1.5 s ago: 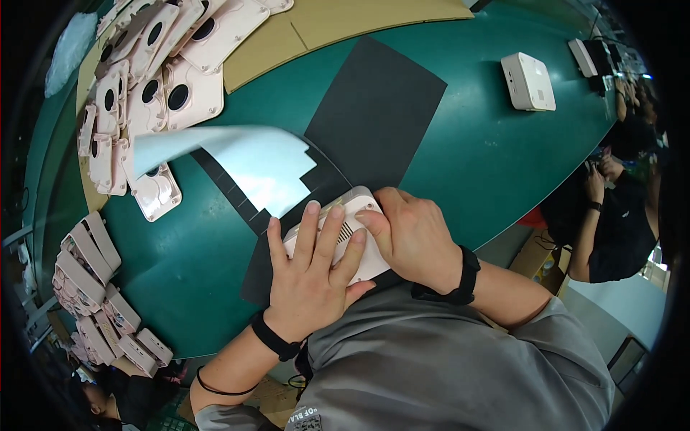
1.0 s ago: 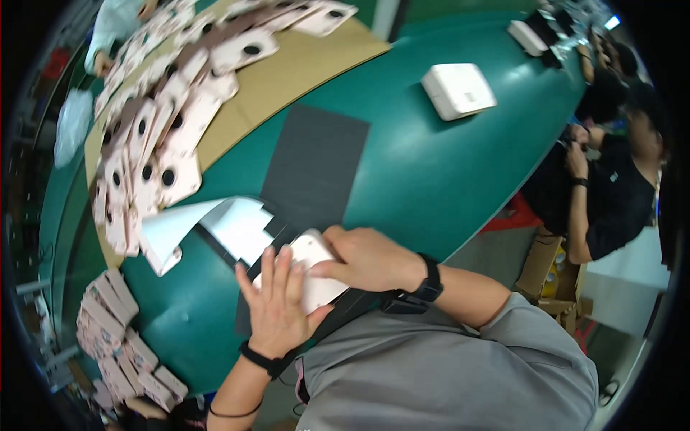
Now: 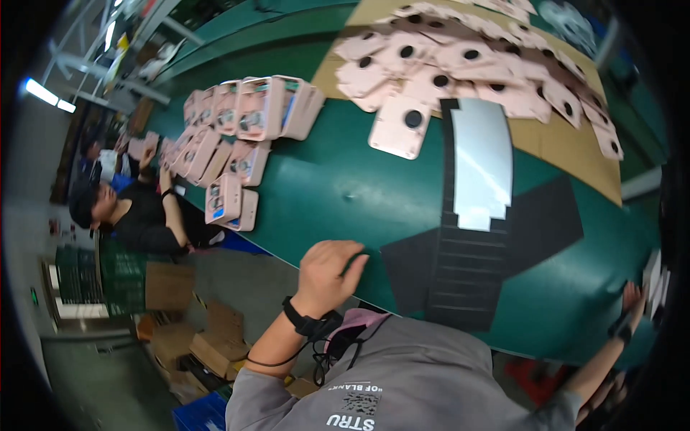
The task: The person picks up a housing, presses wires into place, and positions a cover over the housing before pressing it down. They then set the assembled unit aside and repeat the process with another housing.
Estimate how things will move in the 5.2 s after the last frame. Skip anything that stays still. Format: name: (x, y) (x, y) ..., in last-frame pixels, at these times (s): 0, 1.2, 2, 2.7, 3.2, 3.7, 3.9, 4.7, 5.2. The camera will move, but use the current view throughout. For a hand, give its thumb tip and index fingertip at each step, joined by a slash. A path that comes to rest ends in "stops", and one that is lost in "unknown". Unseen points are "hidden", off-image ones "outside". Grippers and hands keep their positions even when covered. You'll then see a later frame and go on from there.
pink speaker housing: (223, 199) (373, 196) (522, 261) (516, 256) (522, 262) (519, 265) (524, 259) (515, 257) (520, 256)
pink cover with black disc: hidden hidden hidden (538, 110) (547, 164) (560, 245) stops
left hand: (364, 260)/(360, 251) (348, 207)/(341, 192) (469, 300)/(463, 233) (458, 306)/(485, 247) (467, 295)/(490, 235) (467, 302)/(483, 233) (470, 310)/(487, 235) (471, 278)/(485, 238) (471, 277)/(491, 249)
right hand: (645, 285)/(636, 281) (401, 207)/(410, 190) (518, 276)/(514, 284) (517, 132)/(530, 102) (538, 193)/(545, 169) (548, 262)/(557, 255) (493, 288)/(509, 274) (485, 296)/(490, 286) (492, 282)/(499, 270)

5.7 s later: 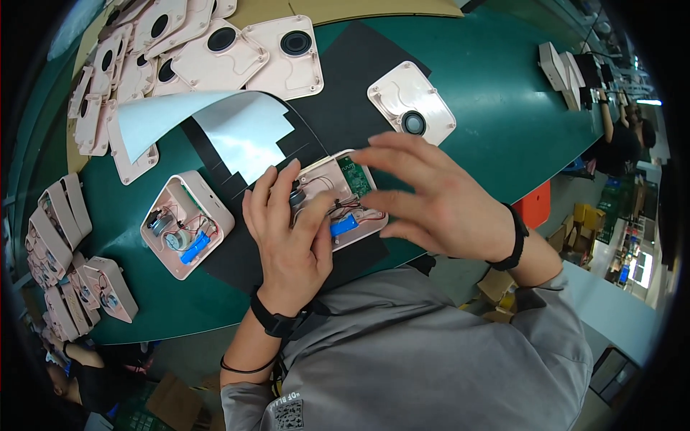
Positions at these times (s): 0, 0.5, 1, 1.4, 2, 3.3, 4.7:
pink speaker housing: (339, 201) (337, 202) (334, 203) (333, 203) (333, 202) (340, 202) (305, 161)
pink cover with black disc: (411, 105) (411, 105) (411, 105) (411, 105) (411, 105) (464, 150) (320, 208)
right hand: (391, 229)/(381, 206) (402, 232)/(395, 216) (371, 221)/(366, 208) (364, 225)/(356, 206) (357, 213)/(357, 196) (485, 125)/(477, 139) (376, 188)/(370, 175)

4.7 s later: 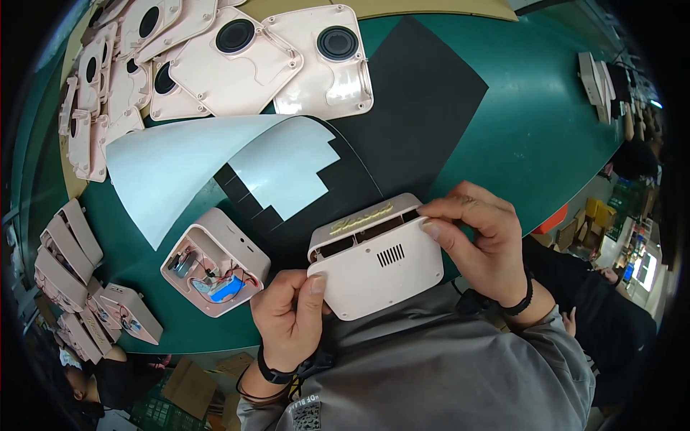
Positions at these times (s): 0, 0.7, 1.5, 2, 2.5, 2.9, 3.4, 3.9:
pink speaker housing: (367, 226) (361, 221) (383, 238) (386, 260) (531, 121) (584, 97) stops
pink speaker housing: (216, 263) (216, 263) (216, 263) (216, 263) (216, 263) (239, 267) (369, 245) (361, 255)
pink cover with black disc: (377, 269) (376, 260) (388, 258) (393, 267) (543, 122) (593, 98) stops
pink cover with black disc: (323, 61) (323, 61) (323, 61) (323, 61) (323, 61) (316, 65) (438, 79) (455, 134)
left hand: (318, 279)/(318, 282) (319, 268)/(316, 273) (389, 292)/(402, 238) (401, 283)/(401, 225) (266, 289)/(155, 299) (266, 283)/(176, 262) (363, 268)/(317, 227) (369, 272)/(326, 219)
right hand: (427, 229)/(422, 215) (424, 214)/(421, 199) (405, 219)/(412, 214) (405, 229)/(412, 213) (554, 140)/(528, 142) (369, 69)/(388, 40) (443, 88)/(443, 71) (377, 276)/(378, 245)

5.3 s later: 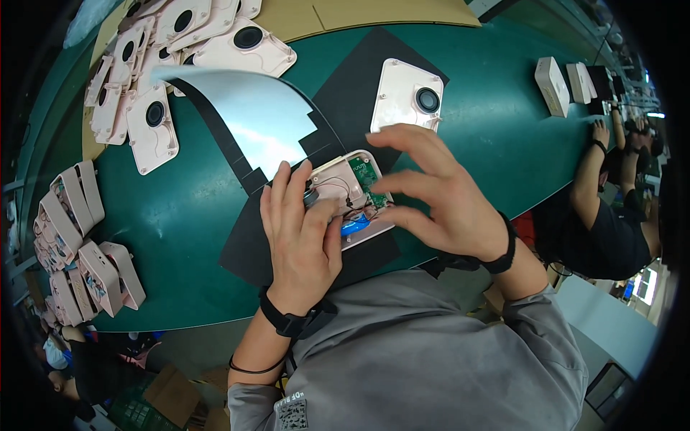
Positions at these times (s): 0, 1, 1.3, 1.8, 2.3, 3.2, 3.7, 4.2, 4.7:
pink speaker housing: (347, 201) (343, 201) (342, 201) (333, 201) (334, 202) (345, 206) (337, 208) (337, 208) (335, 193)
pink cover with black disc: (408, 100) (408, 100) (408, 100) (408, 100) (408, 100) (437, 120) (406, 276) (330, 204) (316, 185)
left hand: (330, 220)/(333, 199) (334, 225)/(346, 211) (332, 223)/(345, 209) (332, 226)/(344, 211) (335, 225)/(346, 213) (341, 226)/(313, 181) (375, 326)/(376, 300) (305, 262)/(301, 273) (295, 235)/(296, 248)
right hand: (384, 221)/(384, 196) (375, 218)/(371, 204) (376, 224)/(370, 208) (377, 226)/(370, 208) (365, 214)/(358, 200) (467, 146)/(461, 137) (447, 268)/(432, 261) (391, 194)/(384, 181) (386, 180)/(382, 166)

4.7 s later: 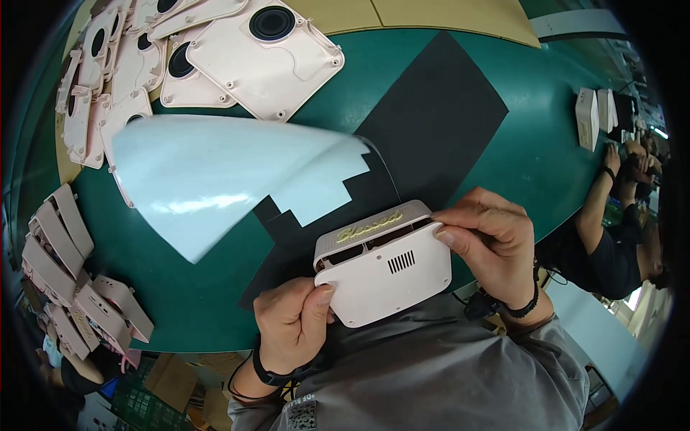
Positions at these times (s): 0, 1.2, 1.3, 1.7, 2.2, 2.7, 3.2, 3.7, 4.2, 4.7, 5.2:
pink speaker housing: (372, 232) (388, 233) (384, 233) (377, 247) (476, 158) (587, 151) stops
pink speaker housing: (102, 320) (102, 320) (102, 320) (102, 320) (102, 320) (104, 296) (193, 315) (369, 254) (367, 266) stops
pink cover with black disc: (385, 276) (417, 272) (411, 269) (396, 277) (493, 162) (593, 146) stops
pink cover with black disc: (266, 57) (266, 57) (266, 57) (266, 57) (266, 57) (266, 57) (300, 27) (488, 140) (486, 171) stops
left hand: (330, 285)/(328, 294) (391, 298)/(397, 238) (390, 296)/(398, 238) (390, 290)/(395, 231) (280, 307)/(168, 325) (135, 320)/(81, 291) (213, 338)/(128, 321) (358, 275)/(315, 250) (373, 281)/(325, 235) (355, 261)/(320, 228) (356, 258)/(342, 239)
right hand: (438, 234)/(435, 218) (421, 231)/(423, 215) (412, 229)/(417, 221) (401, 228)/(410, 217) (517, 163)/(493, 170) (535, 138)/(518, 129) (326, 39)/(350, 27) (494, 162)/(506, 147) (387, 290)/(394, 272) (386, 282)/(387, 272) (385, 257)/(386, 248)

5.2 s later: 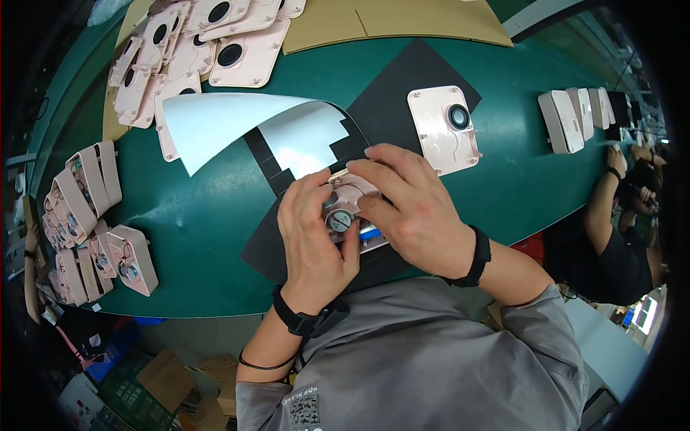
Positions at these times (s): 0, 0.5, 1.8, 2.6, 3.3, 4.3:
pink speaker housing: (350, 212) (362, 207) (366, 206) (368, 205) (349, 202) (343, 182)
pink cover with black disc: (444, 129) (444, 129) (444, 129) (458, 141) (452, 192) (335, 180)
left hand: (348, 221)/(331, 184) (345, 221)/(357, 196) (343, 218)/(328, 177) (344, 223)/(330, 177) (323, 258)/(299, 224) (304, 235)/(305, 241)
right hand: (371, 213)/(370, 201) (401, 222)/(400, 202) (504, 149)/(510, 146) (453, 203)/(455, 179) (500, 172)/(490, 161) (397, 189)/(391, 167)

